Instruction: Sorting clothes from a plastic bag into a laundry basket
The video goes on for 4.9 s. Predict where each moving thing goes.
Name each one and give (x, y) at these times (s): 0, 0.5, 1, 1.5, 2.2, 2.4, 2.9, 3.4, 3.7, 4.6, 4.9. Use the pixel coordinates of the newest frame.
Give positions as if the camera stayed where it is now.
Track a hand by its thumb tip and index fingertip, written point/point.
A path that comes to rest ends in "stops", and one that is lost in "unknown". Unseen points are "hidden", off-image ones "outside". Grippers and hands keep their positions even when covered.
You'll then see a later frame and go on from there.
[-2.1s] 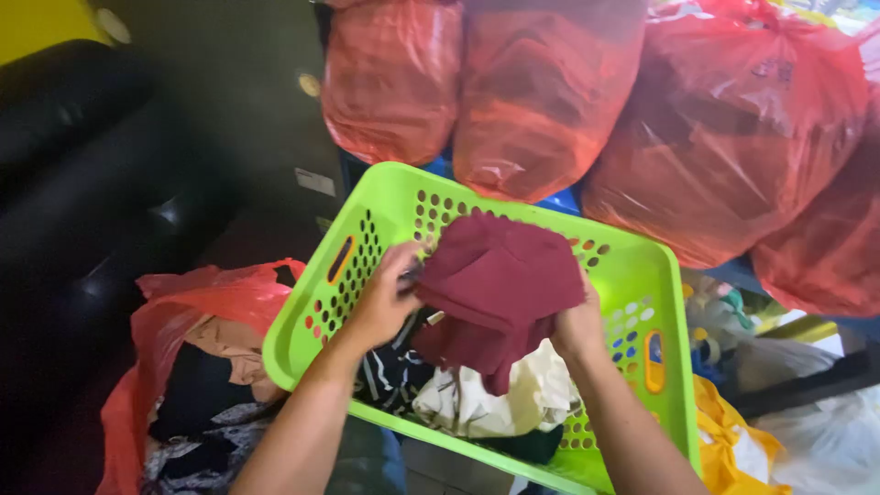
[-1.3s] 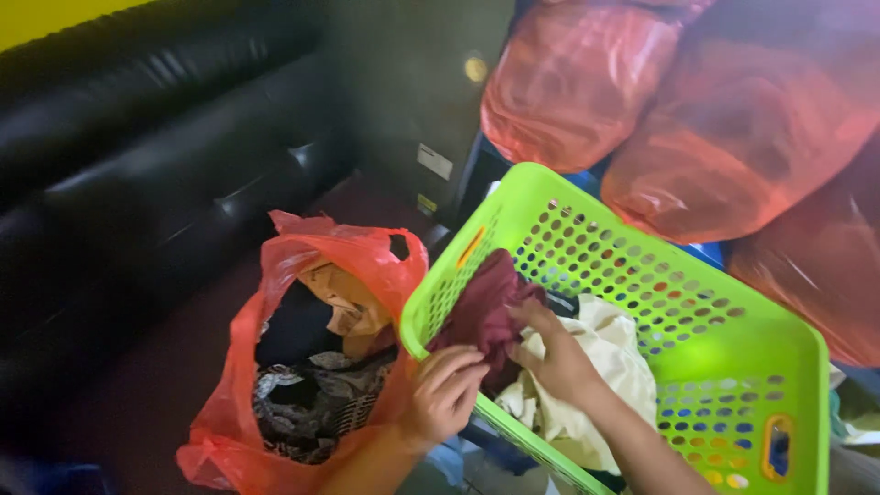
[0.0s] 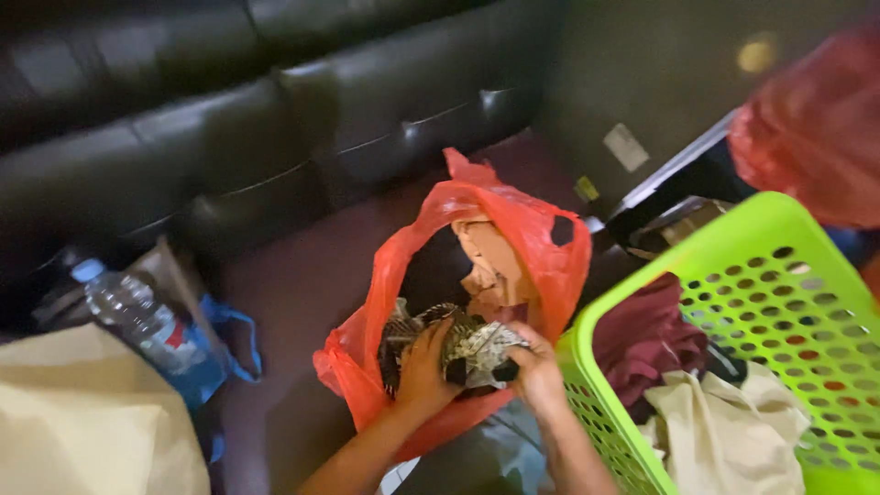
black-and-white patterned garment: (461, 352) (684, 443) outside outside outside outside outside outside outside outside outside
left hand: (461, 383)/(450, 319) (612, 367)/(627, 325) outside (704, 492)/(690, 469) (853, 480)/(868, 464) outside (787, 477)/(784, 450) outside/(844, 489) outside (833, 438)/(832, 440) outside
right hand: (506, 354)/(501, 328) outside/(770, 390) outside outside outside outside outside outside outside/(869, 493) outside outside

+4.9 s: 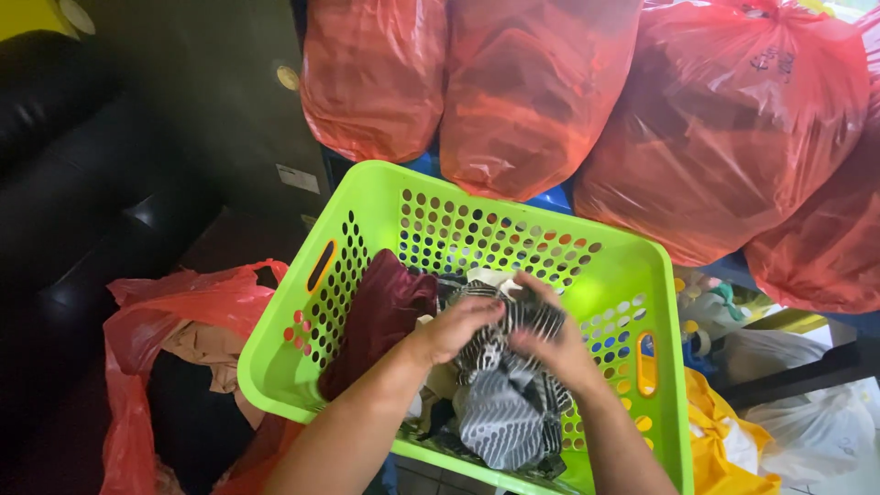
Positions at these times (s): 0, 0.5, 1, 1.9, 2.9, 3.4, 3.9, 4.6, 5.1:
black-and-white patterned garment: (505, 378) (526, 355) (518, 379) (524, 351) (518, 374) (510, 351) (523, 385) (510, 374) (551, 364)
left hand: (506, 309)/(511, 308) (486, 314)/(489, 303) (494, 315)/(503, 307) (431, 282)/(454, 266) (461, 334)/(476, 312) (452, 270)/(455, 262) (485, 352)/(495, 316) (468, 299)/(489, 282) (501, 366)/(498, 351)
right hand: (502, 340)/(518, 275) (577, 300)/(589, 272) (512, 354)/(538, 268) (657, 286)/(667, 288) (569, 313)/(554, 291) (605, 299)/(587, 283) (553, 340)/(522, 292) (525, 350)/(536, 266) (598, 292)/(615, 282)

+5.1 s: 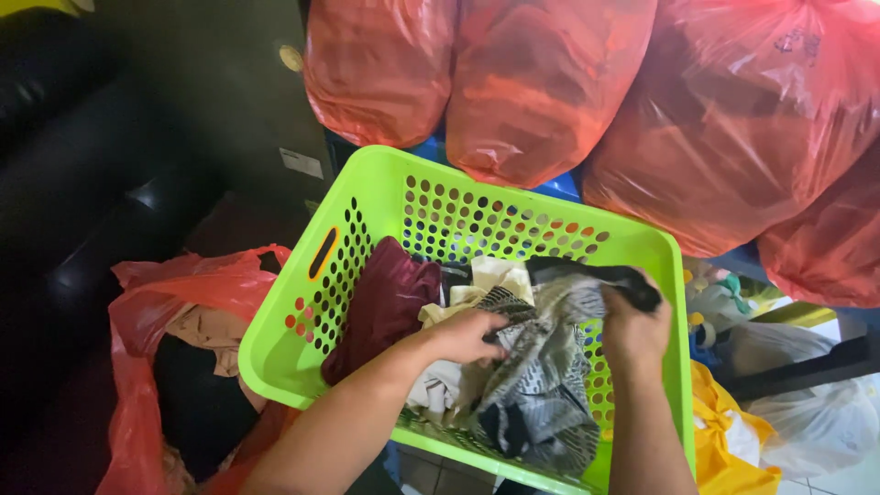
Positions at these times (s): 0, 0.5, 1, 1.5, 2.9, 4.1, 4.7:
black-and-white patterned garment: (550, 357) (526, 355) (527, 370) (505, 334) (492, 346) (506, 360) (556, 326)
left hand: (500, 359)/(498, 344) (463, 273)/(474, 270) (506, 371)/(490, 293) (415, 257)/(420, 231) (442, 274)/(450, 252) (474, 291)/(477, 275) (515, 363)/(518, 336)
right hand: (599, 285)/(616, 275) (592, 313)/(589, 287) (558, 304)/(535, 285) (616, 309)/(603, 299) (588, 340)/(564, 279) (551, 398)/(522, 323) (619, 288)/(621, 268)

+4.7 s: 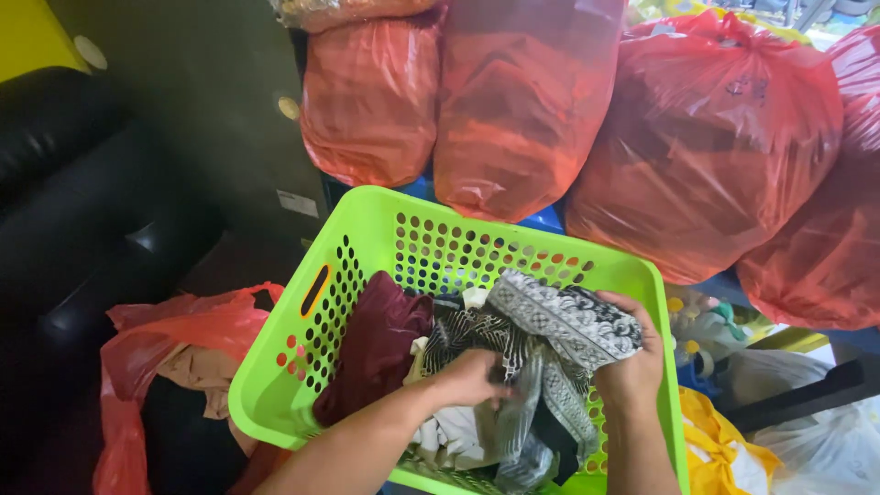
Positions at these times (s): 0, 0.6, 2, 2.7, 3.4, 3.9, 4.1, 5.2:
black-and-white patterned garment: (543, 355) (532, 360) (528, 345) (480, 358) (477, 377) (473, 375) (469, 372) (486, 381)
left hand: (504, 394)/(507, 365) (438, 320)/(462, 301) (460, 330)/(465, 307) (421, 285)/(429, 273) (443, 307)/(439, 306) (435, 328)/(413, 317) (422, 289)/(418, 289) (462, 275)/(472, 294)
right hand: (601, 316)/(602, 297) (646, 312)/(639, 330) (639, 318)/(639, 278) (545, 350)/(524, 341) (491, 361)/(509, 335) (511, 364)/(539, 300) (537, 349)/(539, 323) (539, 311)/(542, 277)

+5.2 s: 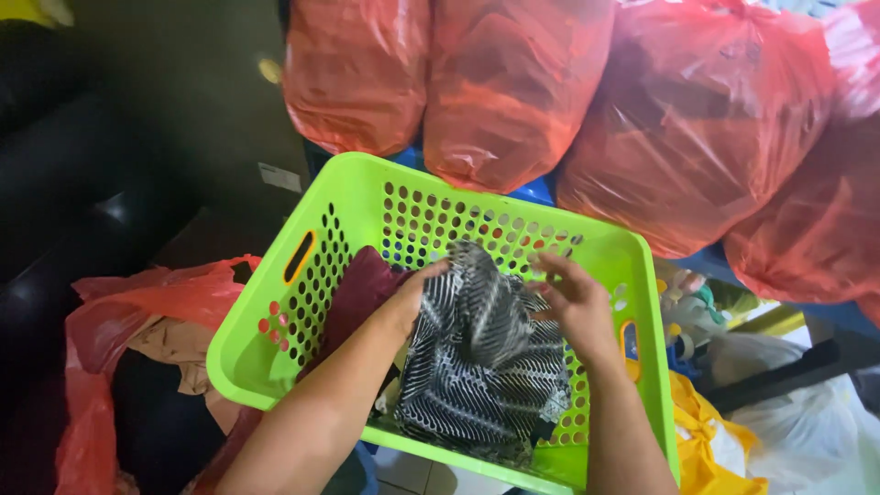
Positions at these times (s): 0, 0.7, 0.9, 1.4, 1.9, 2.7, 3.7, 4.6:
black-and-white patterned garment: (484, 355) (481, 346) (474, 366) (523, 347) (508, 331) (538, 353) (499, 363) (489, 348)
left hand: (462, 249)/(472, 269) (449, 258)/(461, 253) (476, 279)/(495, 249) (484, 342)/(507, 284) (446, 268)/(465, 243) (477, 348)/(493, 304) (467, 300)/(478, 279) (453, 274)/(463, 262)
right hand: (539, 285)/(543, 251) (543, 285)/(547, 264) (460, 333)/(509, 254) (575, 299)/(589, 292) (572, 313)/(557, 281) (585, 310)/(580, 257) (533, 332)/(532, 264) (548, 314)/(540, 279)

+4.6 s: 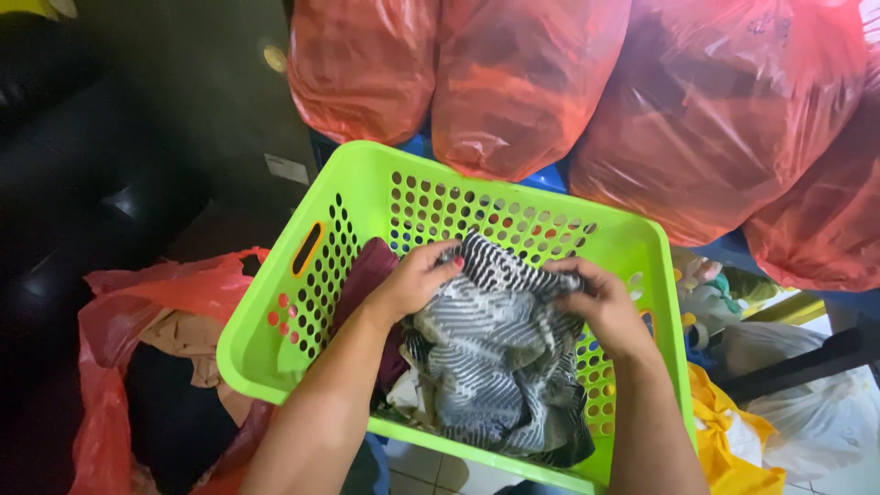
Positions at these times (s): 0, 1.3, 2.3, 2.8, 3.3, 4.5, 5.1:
black-and-white patterned garment: (498, 344) (496, 362) (508, 356) (517, 351) (505, 346) (481, 352) (505, 344)
left hand: (460, 269)/(470, 256) (475, 287)/(483, 275) (466, 272)/(473, 273) (464, 314)/(470, 297) (412, 229)/(425, 213) (484, 284)/(494, 243) (482, 281)/(491, 275)
right hand: (558, 308)/(549, 272) (532, 318)/(543, 234) (547, 329)/(547, 263) (604, 278)/(605, 271) (574, 359)/(564, 337) (551, 316)/(521, 277) (619, 274)/(601, 253)

